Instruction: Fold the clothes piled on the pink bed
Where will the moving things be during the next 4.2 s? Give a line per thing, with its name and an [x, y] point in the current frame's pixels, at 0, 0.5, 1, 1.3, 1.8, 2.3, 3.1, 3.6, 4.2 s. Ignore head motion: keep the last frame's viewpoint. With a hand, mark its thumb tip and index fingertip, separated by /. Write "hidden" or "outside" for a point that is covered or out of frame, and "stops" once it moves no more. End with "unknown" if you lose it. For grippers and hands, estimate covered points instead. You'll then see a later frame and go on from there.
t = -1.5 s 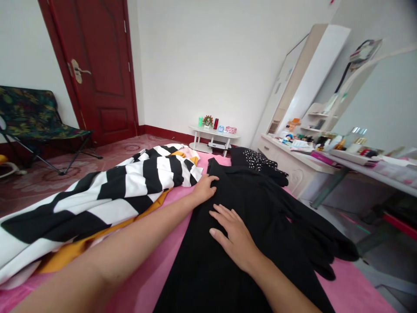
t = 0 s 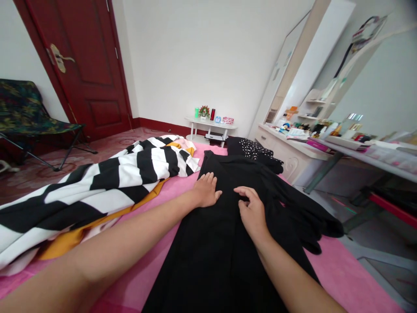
black long-sleeved top with gold neckline: [235, 228] [231, 241] [231, 242] [231, 242] [232, 238] [245, 236] [236, 251] [236, 236] [234, 234]
left hand: [222, 192]/[219, 180] [221, 202]/[222, 188] [221, 202]/[222, 188] [221, 202]/[221, 188] [231, 208]/[221, 188] [231, 200]/[221, 186] [231, 209]/[242, 207] [231, 192]/[230, 172] [235, 133]/[237, 127]
right hand: [241, 201]/[234, 191] [241, 222]/[238, 213] [236, 286]/[219, 277] [235, 308]/outside outside [312, 210]/[332, 206] [256, 215]/[246, 207] [303, 280]/[300, 251] [301, 270]/[293, 239]

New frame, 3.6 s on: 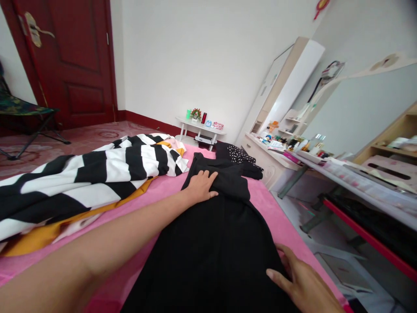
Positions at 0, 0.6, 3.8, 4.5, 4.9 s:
black long-sleeved top with gold neckline: [218, 233] [218, 230] [203, 247] stops
left hand: [217, 193]/[217, 175] [226, 139]/[227, 134] [217, 255]/[225, 263] [212, 245]/[219, 254] [211, 234]/[221, 243]
right hand: [270, 268]/[270, 245] [269, 256]/[265, 234] outside/[239, 291] outside/[245, 298] unknown

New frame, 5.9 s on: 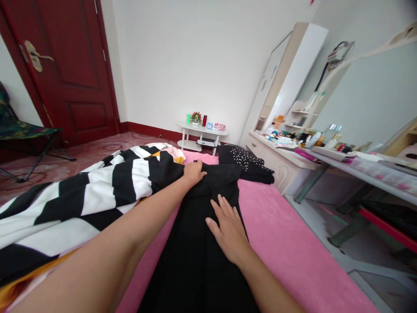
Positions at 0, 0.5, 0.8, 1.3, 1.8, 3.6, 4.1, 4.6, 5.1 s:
black long-sleeved top with gold neckline: [205, 233] [208, 226] [212, 224] [207, 237] [203, 246] [207, 258] [205, 274] [199, 310] outside
left hand: [207, 172]/[201, 164] [194, 175]/[194, 169] [194, 175]/[195, 168] [194, 180]/[194, 176] [175, 169]/[163, 159] [200, 193]/[193, 201] [200, 192]/[195, 201] [210, 294]/[230, 210] unknown
right hand: [208, 218]/[211, 200] [220, 178]/[222, 167] [215, 178]/[219, 174] [207, 197]/[213, 185] [211, 195]/[215, 186] unknown

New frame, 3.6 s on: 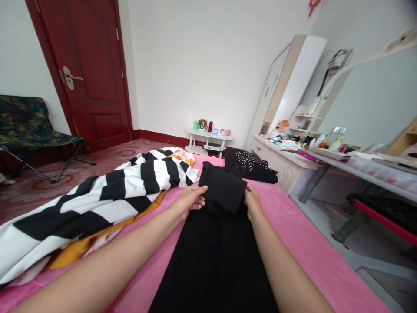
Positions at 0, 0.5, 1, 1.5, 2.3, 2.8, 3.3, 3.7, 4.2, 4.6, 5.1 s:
black long-sleeved top with gold neckline: [218, 235] [217, 241] [216, 246] [219, 244] [220, 236] [223, 220] [227, 211] [225, 234] [217, 266] [206, 269] [215, 257]
left hand: [211, 185]/[205, 192] [211, 182]/[207, 190] [222, 239]/[235, 191] outside/[253, 310] [224, 217]/[228, 202] [221, 209]/[221, 195] [208, 203]/[218, 193] [205, 204]/[215, 197] [204, 204]/[215, 203] [210, 210]/[220, 214] [210, 192]/[217, 195]

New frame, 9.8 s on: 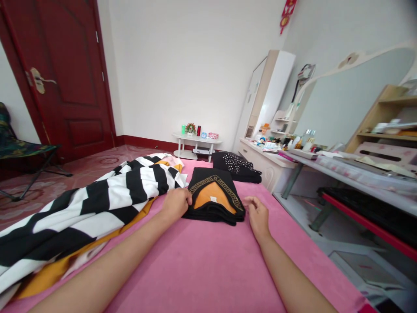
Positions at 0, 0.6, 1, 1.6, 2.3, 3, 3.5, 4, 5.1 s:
black long-sleeved top with gold neckline: [214, 195] [211, 194] [211, 194] [210, 194] [210, 194] [211, 195] [225, 202] [228, 207] [228, 198]
left hand: [183, 202]/[192, 204] [244, 216]/[233, 212] [232, 204]/[229, 206] [234, 204]/[234, 203] [234, 209]/[234, 210] [196, 201]/[189, 188] [238, 243]/[229, 204] [206, 201]/[208, 195] [195, 180]/[200, 180]
right hand: [249, 204]/[244, 199] [244, 203]/[243, 197] [247, 199]/[244, 195] [240, 199]/[231, 200] [235, 201]/[239, 207] [231, 203]/[238, 194] [238, 186]/[241, 182] [231, 176]/[232, 180] [225, 200]/[222, 182]

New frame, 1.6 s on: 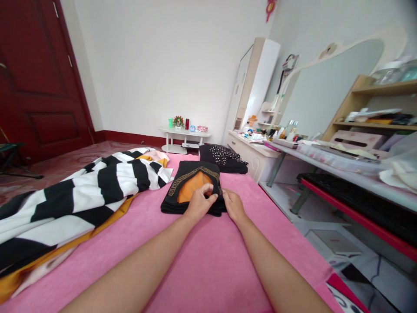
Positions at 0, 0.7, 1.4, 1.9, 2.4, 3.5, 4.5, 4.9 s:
black long-sleeved top with gold neckline: [194, 187] [194, 187] [196, 188] [208, 194] [212, 199] [213, 190] [216, 152] [215, 153]
left hand: [218, 195]/[218, 194] [217, 200]/[218, 202] [179, 195]/[172, 183] [220, 233]/[212, 196] [189, 194]/[191, 188] [177, 174]/[183, 173] [182, 179]/[183, 174] [181, 180]/[183, 175]
right hand: [224, 190]/[216, 192] [220, 192]/[224, 198] [216, 194]/[224, 185] [222, 177]/[226, 173] [216, 168]/[217, 172] [210, 192]/[208, 174] [219, 161]/[217, 149] [224, 149]/[223, 145]

